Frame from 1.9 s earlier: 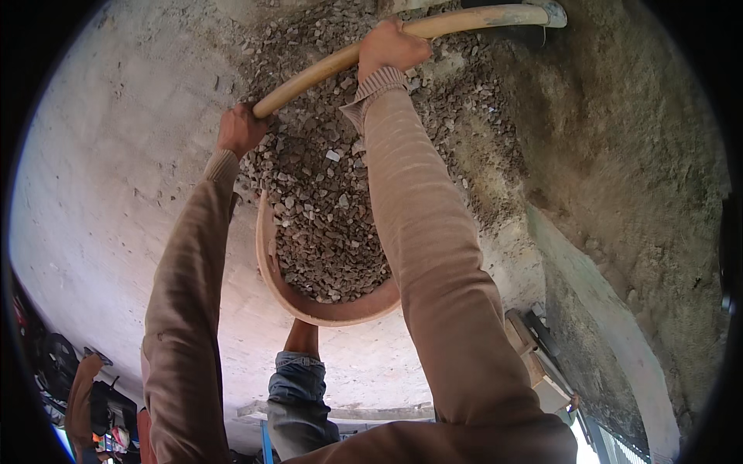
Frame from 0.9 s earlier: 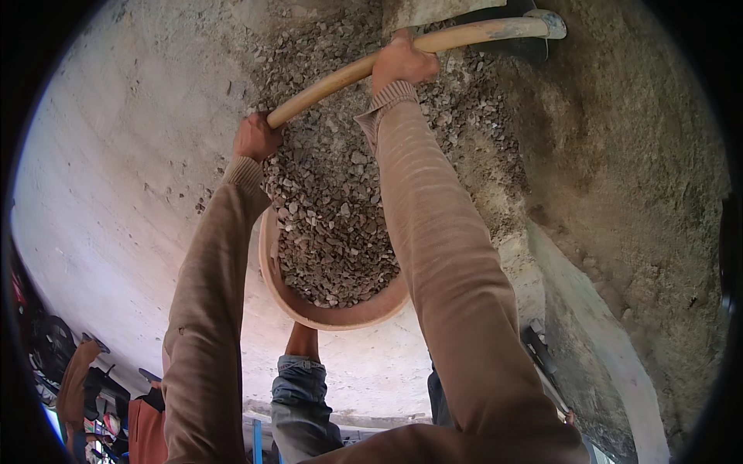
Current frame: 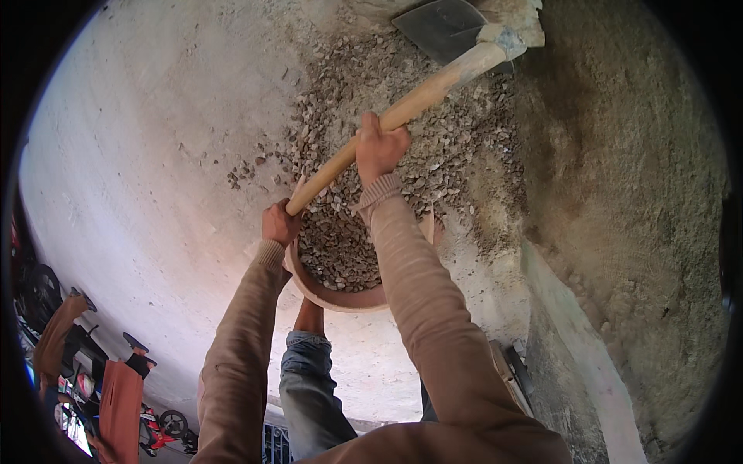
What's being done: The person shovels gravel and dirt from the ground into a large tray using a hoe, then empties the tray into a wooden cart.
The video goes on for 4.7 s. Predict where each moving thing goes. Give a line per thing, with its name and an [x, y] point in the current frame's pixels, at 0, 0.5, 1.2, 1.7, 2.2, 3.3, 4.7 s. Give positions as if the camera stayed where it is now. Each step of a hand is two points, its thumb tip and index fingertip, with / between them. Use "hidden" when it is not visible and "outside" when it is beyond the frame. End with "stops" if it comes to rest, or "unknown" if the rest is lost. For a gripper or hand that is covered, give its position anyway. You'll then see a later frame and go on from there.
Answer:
wooden-handled hoe: [416, 103] [432, 136] [363, 259] [334, 140] [373, 283] [380, 221] [437, 219]
left hand: [302, 207]/[294, 208] [404, 290]/[387, 296] [418, 387]/[413, 397] [410, 264]/[413, 289] [355, 412]/[343, 406] [381, 355]/[368, 371] [425, 330]/[404, 335]
right hand: [366, 114]/[369, 125] [416, 141]/[429, 149] [363, 296]/[378, 285] [317, 120]/[339, 109] [365, 275]/[383, 274] [368, 216]/[394, 208] [423, 181]/[431, 184]

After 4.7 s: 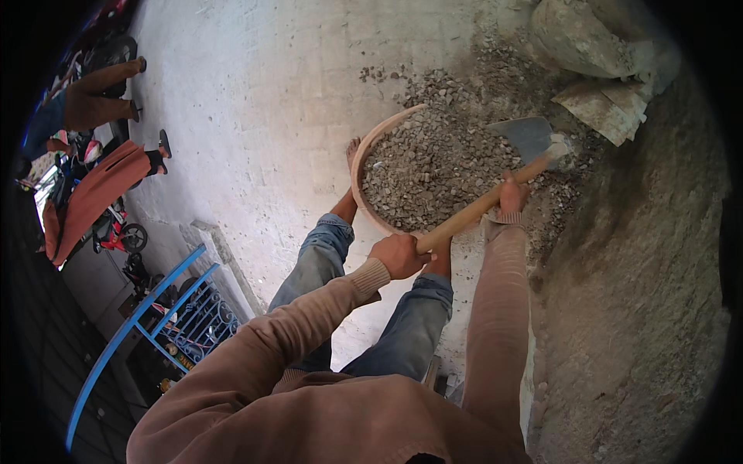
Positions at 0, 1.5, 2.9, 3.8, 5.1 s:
wooden-handled hoe: [502, 191] [422, 5] stops
large peach plastic tray: [424, 172] [413, 167] [428, 210] [363, 413] [378, 422]
left hand: [435, 258]/[414, 253] outside [396, 165]/[377, 172] [364, 419]/[346, 401] [412, 441]/[411, 436]
right hand: [507, 170]/[508, 179] [439, 228]/[442, 240] [456, 260]/[439, 255] [368, 425]/[356, 413] [348, 423]/[350, 422]

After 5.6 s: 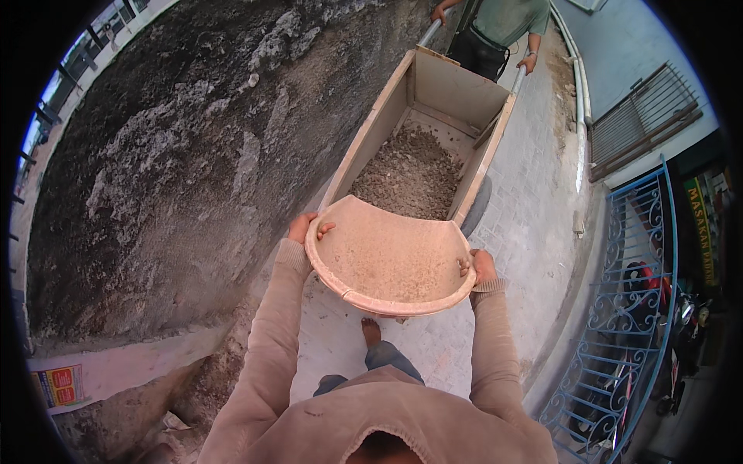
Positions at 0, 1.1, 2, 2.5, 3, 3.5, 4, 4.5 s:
large peach plastic tray: [391, 260] [257, 460] [257, 389] [242, 416] [247, 417] [280, 444] [266, 451] [272, 434]
left hand: [316, 215]/[327, 217] outside [272, 418]/[274, 416] [261, 443]/[261, 439] [259, 443]/[259, 440] outside outside/[265, 463] [273, 461]/[279, 462]
right hand: [472, 251]/[462, 255] [208, 428]/[215, 429] [231, 360]/[232, 357] [215, 393]/[215, 389] [221, 395]/[221, 390] [265, 420]/[263, 418] [255, 435]/[250, 424] [267, 407]/[266, 399]

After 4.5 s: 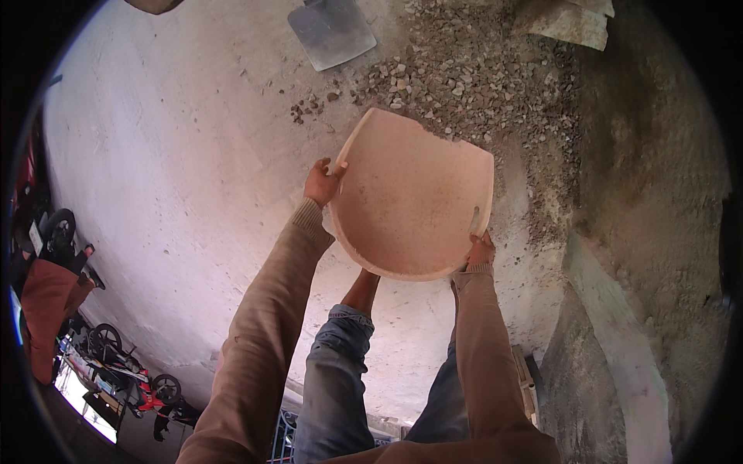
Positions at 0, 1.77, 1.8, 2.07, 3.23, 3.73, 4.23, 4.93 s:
large peach plastic tray: [411, 197] [422, 190] [422, 190] [422, 190] [426, 208] stops
left hand: [340, 163]/[328, 160] [471, 185]/[458, 191] [474, 186]/[460, 194] [492, 233]/[470, 244] [368, 239]/[355, 243] [468, 208]/[491, 191] [505, 307]/[501, 319] [444, 342]/[427, 353]
right hand: [469, 234]/[477, 230] [508, 61]/[508, 70] [513, 61]/[513, 71] [494, 65]/[499, 77] outside/[413, 3] [439, 33]/[454, 42] [419, 119]/[438, 128] [446, 161]/[463, 172]

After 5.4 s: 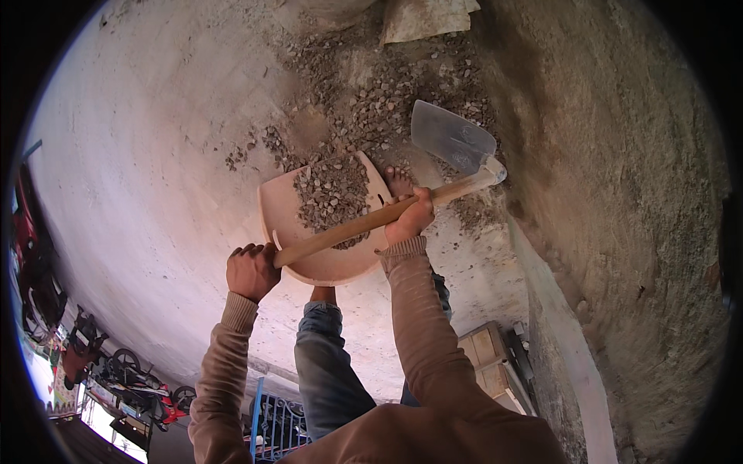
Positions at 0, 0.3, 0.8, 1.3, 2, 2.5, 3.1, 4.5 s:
large peach plastic tray: [327, 218] [327, 218] [327, 218] [327, 218] [327, 218] [327, 218] [327, 218] [331, 241]
left hand: [275, 260]/[270, 260] [319, 153]/[318, 147] [315, 227]/[300, 218] [305, 358]/[292, 363] [431, 266]/[426, 253] [355, 333]/[339, 327] [341, 331]/[327, 326] [331, 286]/[329, 290]
right hand: [419, 189]/[413, 195] [448, 159]/[438, 158] [418, 133]/[411, 137] [324, 225]/[343, 220] [294, 125]/[319, 115] [391, 132]/[412, 124] [460, 163]/[479, 156] [199, 188]/[206, 170]

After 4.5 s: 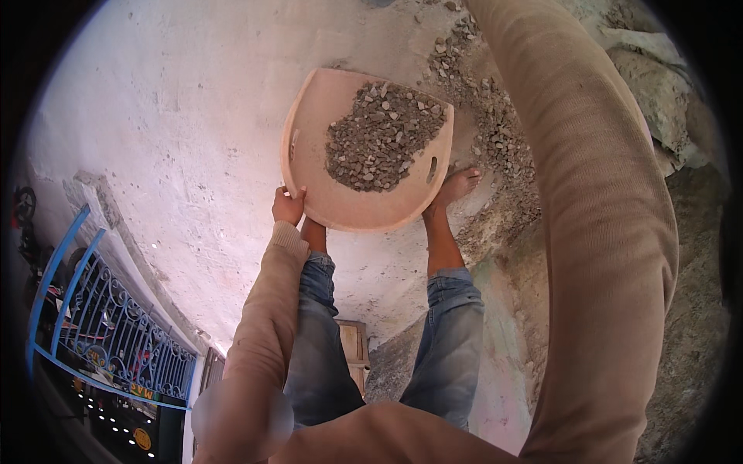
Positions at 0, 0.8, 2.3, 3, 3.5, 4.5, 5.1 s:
left hand: [304, 190]/[289, 191] [321, 287]/[299, 282] [278, 203]/[261, 193] [320, 281]/[298, 268] [321, 278]/[297, 269] [298, 268]/[278, 261] [299, 270]/[280, 262]
right hand: outside [504, 78]/[513, 90] [422, 271]/[434, 265] [527, 22]/[536, 34] [559, 163]/[568, 170] [545, 202]/[545, 213] [529, 236]/[531, 244]

